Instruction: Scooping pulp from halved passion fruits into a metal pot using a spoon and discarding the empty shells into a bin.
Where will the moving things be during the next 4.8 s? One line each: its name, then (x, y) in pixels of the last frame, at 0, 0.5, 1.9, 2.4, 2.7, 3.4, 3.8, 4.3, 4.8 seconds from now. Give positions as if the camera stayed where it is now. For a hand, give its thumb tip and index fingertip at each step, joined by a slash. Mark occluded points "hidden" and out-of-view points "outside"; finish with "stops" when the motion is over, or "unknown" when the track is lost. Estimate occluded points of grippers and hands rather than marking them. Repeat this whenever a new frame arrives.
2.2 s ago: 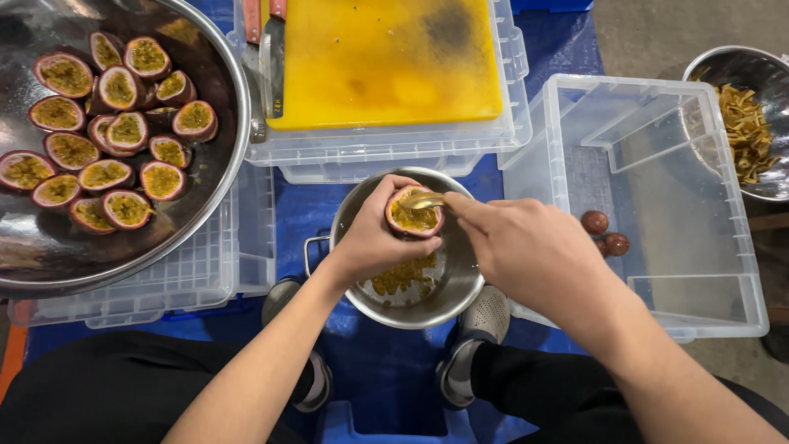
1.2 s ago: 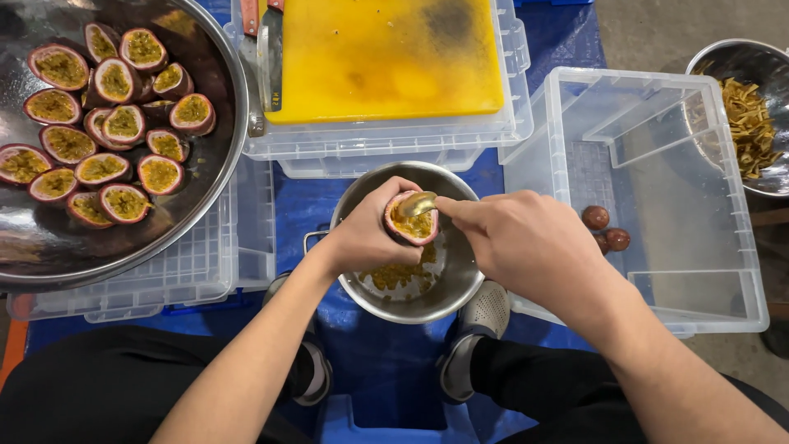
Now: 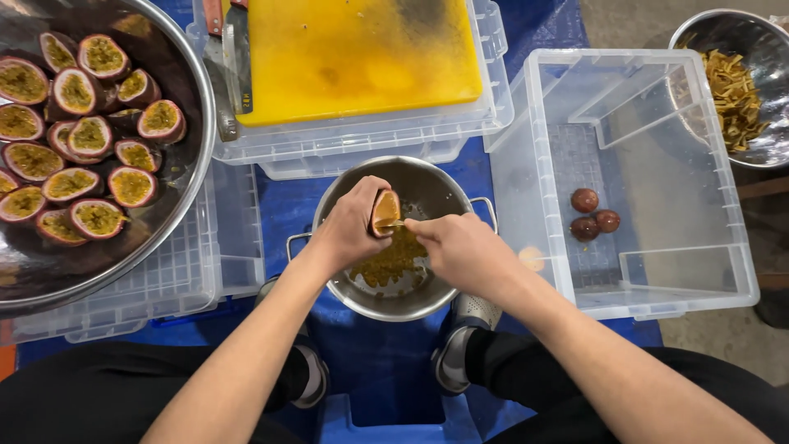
gold metal spoon: (397, 224) (392, 220) (397, 218) (402, 220) (405, 215) (410, 219) (405, 228) (418, 233) (428, 220)
passion fruit half: (385, 212) (378, 212) (387, 210) (388, 210) (388, 214) (387, 216) (389, 224) (375, 213) (376, 199)
left hand: (388, 235)/(391, 194) (390, 239)/(396, 189) (385, 222)/(393, 191) (382, 218)/(391, 185) (383, 235)/(397, 191) (385, 239)/(393, 201) (380, 246)/(393, 210) (373, 241)/(378, 200) (380, 230)/(377, 187)
right hand: (425, 234)/(407, 226) (431, 232)/(403, 219) (430, 240)/(409, 226) (436, 237)/(416, 226) (436, 239)/(414, 214) (453, 239)/(423, 223) (461, 245)/(420, 226) (467, 251)/(432, 235) (454, 242)/(438, 226)

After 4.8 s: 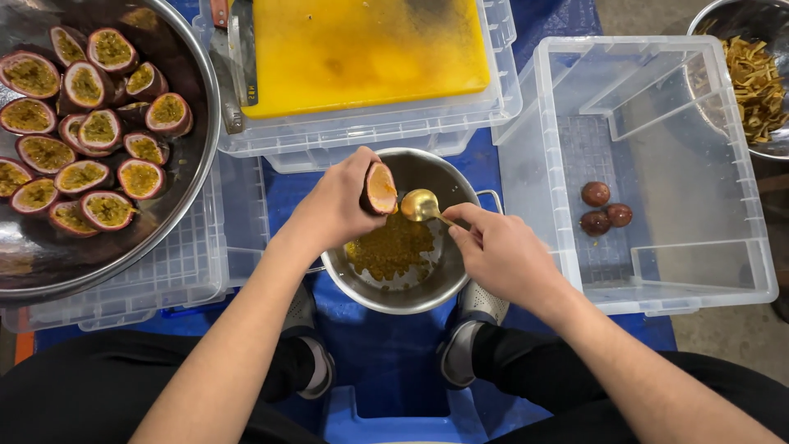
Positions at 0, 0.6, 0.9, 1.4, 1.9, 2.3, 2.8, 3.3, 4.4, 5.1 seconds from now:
gold metal spoon: (432, 211) (436, 218) (446, 213) (447, 205) (435, 209) (432, 205) (497, 120) (490, 146) (439, 176) (420, 148)
passion fruit half: (378, 189) (383, 189) (398, 193) (405, 199) (409, 203) (394, 187) hidden hidden hidden (585, 234)
passion fruit half: (141, 179) (141, 179) (141, 179) (141, 179) (141, 179) (141, 179) (141, 179) (141, 179) (224, 141) (383, 158)
left hand: (383, 220)/(380, 177) (396, 220)/(380, 173) (406, 225)/(399, 173) (400, 226)/(418, 167) (394, 225)/(432, 170) (381, 215)/(410, 156) (578, 249)/(553, 247) (336, 156)/(328, 149) (252, 174)/(214, 94) (407, 184)/(377, 126)
right hand: (458, 233)/(441, 217) (457, 234)/(446, 226) (460, 222)/(453, 216) (458, 204)/(451, 205) (449, 214)/(429, 211) (455, 206)/(433, 201) (522, 136)/(502, 117) (530, 163)/(508, 166) (458, 186)/(445, 184) (453, 175)/(443, 163)

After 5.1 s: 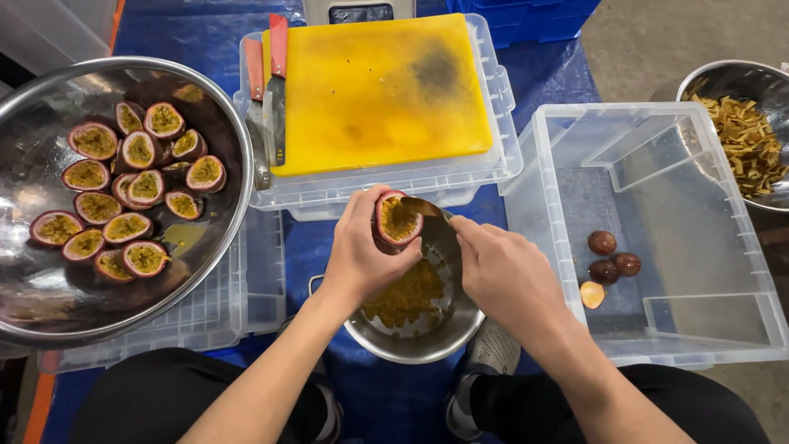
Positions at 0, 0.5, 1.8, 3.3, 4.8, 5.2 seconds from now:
gold metal spoon: (432, 210) (423, 209) (407, 240) (413, 259) (420, 245) (430, 243)
passion fruit half: (398, 218) (397, 221) (391, 240) (399, 247) (407, 241) (410, 242)
left hand: (420, 242)/(393, 191) (418, 244)/(392, 194) (394, 273)/(407, 226) (394, 280)/(419, 230) (398, 262)/(418, 222) (395, 260)/(412, 232)
right hand: (462, 235)/(453, 223) (462, 247)/(446, 225) (459, 257)/(427, 236) (434, 275)/(420, 277) (437, 249)/(422, 261) (451, 248)/(444, 271)

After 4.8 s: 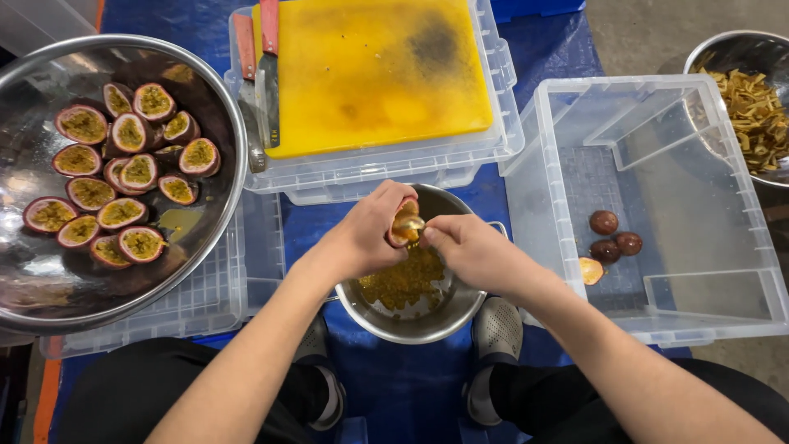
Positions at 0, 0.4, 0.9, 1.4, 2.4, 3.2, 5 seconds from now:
gold metal spoon: (417, 227) (427, 224) (433, 240) (451, 200) (493, 183) (550, 158) (403, 191)
passion fruit half: (403, 222) (406, 224) (401, 218) (394, 210) (436, 233) hidden hidden
left hand: (394, 244)/(414, 203) (391, 243)/(408, 213) (390, 237)/(403, 216) (397, 237)/(404, 189) (459, 261)/(447, 222) (470, 325)/(483, 300) unknown
right hand: (434, 230)/(419, 243) (448, 229)/(441, 253) (448, 244)/(447, 267) (470, 212)/(473, 227) (516, 199)/(500, 205) (578, 184)/(554, 190) (420, 198)/(434, 210)

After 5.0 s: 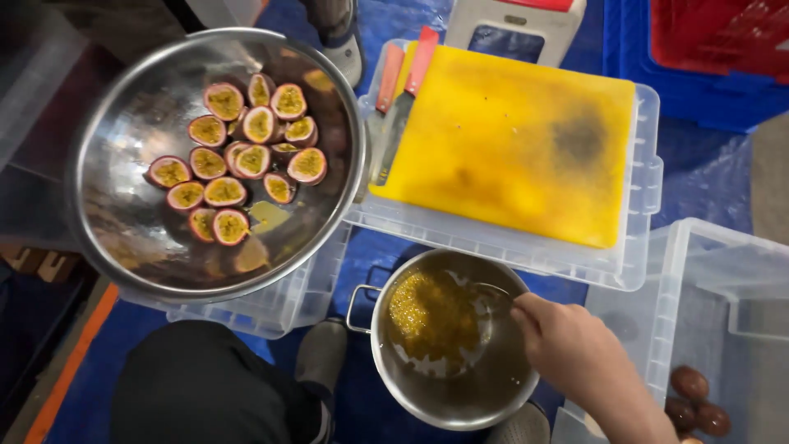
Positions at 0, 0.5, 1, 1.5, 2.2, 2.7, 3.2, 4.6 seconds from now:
gold metal spoon: (503, 294) (502, 351) (515, 280) (538, 310) (532, 333) (548, 310) (565, 340) (523, 303)
passion fruit half: (307, 165) (307, 165) (307, 165) (307, 165) (307, 165) (307, 165) (307, 165) (460, 273)
right hand: (521, 312)/(528, 329) (522, 379)/(522, 400) (540, 299)/(544, 328) (560, 338)/(546, 344) (552, 356)/(548, 366) (564, 338)/(564, 359) (589, 372)/(578, 383) (551, 365)/(533, 324)

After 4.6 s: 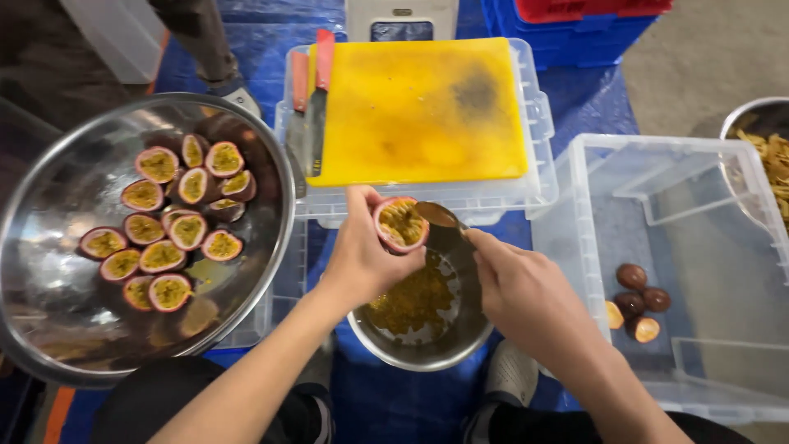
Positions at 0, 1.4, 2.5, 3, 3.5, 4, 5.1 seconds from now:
gold metal spoon: (448, 218) (438, 274) (440, 259) (435, 262) (432, 267) (443, 255) (456, 266)
passion fruit half: (401, 223) (430, 260) (413, 263) (412, 259) (418, 261) (413, 258) (425, 236)
left hand: (422, 251)/(382, 205) (413, 254)/(433, 226) (408, 292)/(426, 251) (414, 293)/(422, 248) (414, 285)/(429, 250) (405, 274)/(420, 247) (420, 263)/(436, 214)
right hand: (480, 257)/(462, 236) (448, 280)/(430, 279) (477, 280)/(455, 258) (467, 292)/(448, 272) (463, 295)/(441, 268) (473, 289)/(451, 267) (478, 284)/(469, 286)

